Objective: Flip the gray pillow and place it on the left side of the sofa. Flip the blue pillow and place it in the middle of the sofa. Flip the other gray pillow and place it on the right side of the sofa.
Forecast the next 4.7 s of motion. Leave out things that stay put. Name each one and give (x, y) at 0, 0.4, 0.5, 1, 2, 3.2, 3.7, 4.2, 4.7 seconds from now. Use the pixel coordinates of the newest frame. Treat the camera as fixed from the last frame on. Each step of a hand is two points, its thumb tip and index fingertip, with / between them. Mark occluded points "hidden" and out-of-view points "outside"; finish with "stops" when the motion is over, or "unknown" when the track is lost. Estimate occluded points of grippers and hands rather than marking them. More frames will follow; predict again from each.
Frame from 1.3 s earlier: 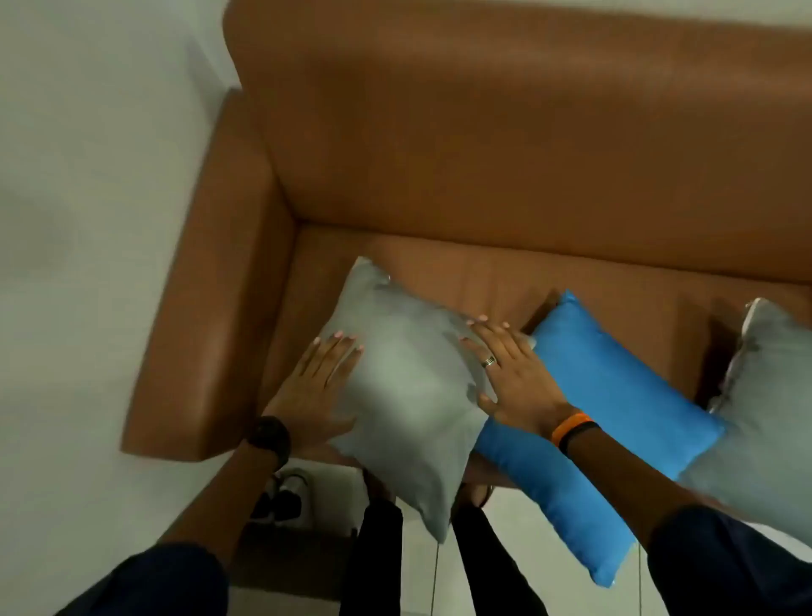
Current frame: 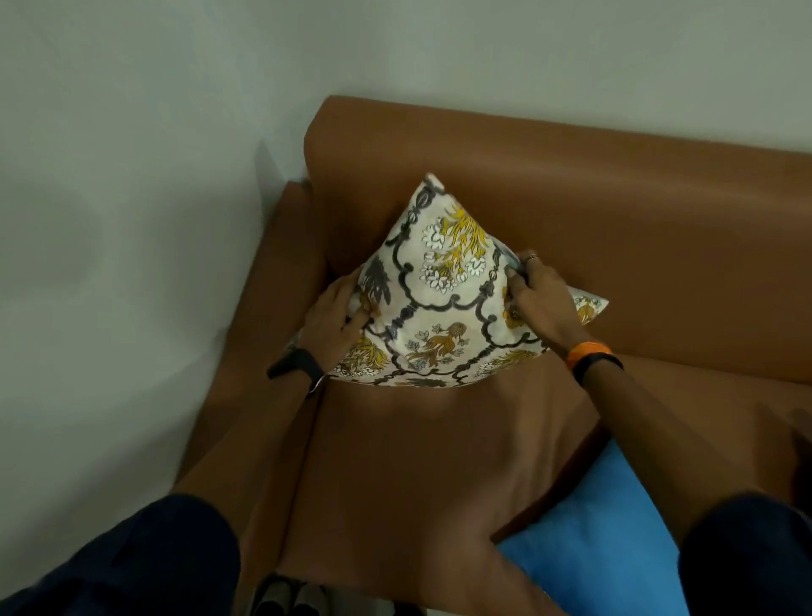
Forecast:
gray pillow with floral front: (435, 298) (434, 302) (433, 302) (380, 298) stops
blue pillow with patterned front: (609, 546) (609, 546) (609, 546) (674, 565) (709, 431) (624, 316) stops
left hand: (374, 300)/(366, 274) (359, 297)/(348, 271) (364, 310)/(347, 280) (594, 610)/(597, 542) (707, 445)/(667, 383) outside outside outside outside
right hand: (506, 269)/(508, 276) (522, 283)/(527, 266) (535, 307)/(545, 276) (762, 615)/(706, 536) outside outside outside outside outside

